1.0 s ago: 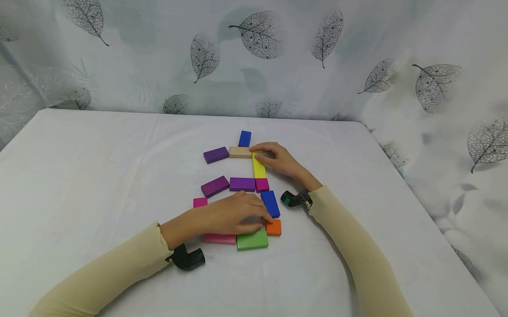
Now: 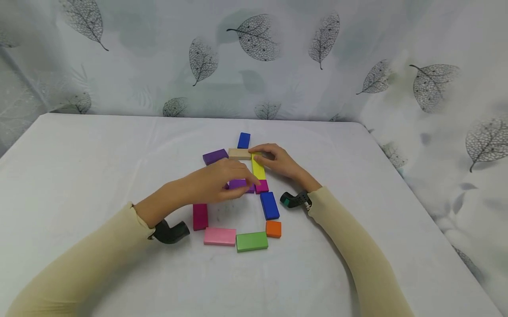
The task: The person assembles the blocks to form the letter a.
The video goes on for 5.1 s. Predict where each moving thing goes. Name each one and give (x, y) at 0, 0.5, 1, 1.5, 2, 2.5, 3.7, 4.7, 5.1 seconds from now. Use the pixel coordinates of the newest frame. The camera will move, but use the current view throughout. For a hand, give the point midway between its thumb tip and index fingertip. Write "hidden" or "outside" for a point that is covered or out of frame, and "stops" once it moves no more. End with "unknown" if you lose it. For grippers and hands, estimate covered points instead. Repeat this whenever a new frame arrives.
blue rectangular block: (244, 140) (244, 140) (244, 140) (244, 141) (244, 140) (244, 140) (247, 136) (250, 138) (256, 139)
left hand: (253, 189) (248, 166) (246, 153) (248, 146) (249, 142) (247, 142) (251, 138) (253, 139) (258, 140)

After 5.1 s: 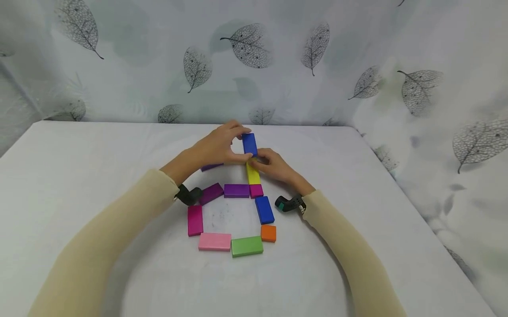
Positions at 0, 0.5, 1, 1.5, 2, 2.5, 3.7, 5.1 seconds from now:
blue rectangular block: (250, 144) (257, 155) (263, 171) (267, 189) (267, 211) (269, 225) (271, 230) (292, 239)
left hand: (252, 145) (259, 156) (265, 171) (269, 189) (270, 212) (272, 226) (270, 228) (290, 240)

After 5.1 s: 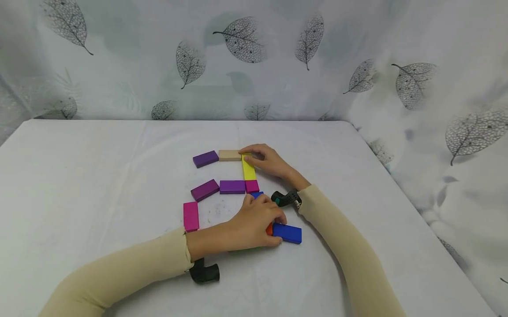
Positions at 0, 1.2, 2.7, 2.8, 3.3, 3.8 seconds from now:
left hand: (286, 234) (258, 228) (220, 242) (221, 237) (241, 224) (259, 227)

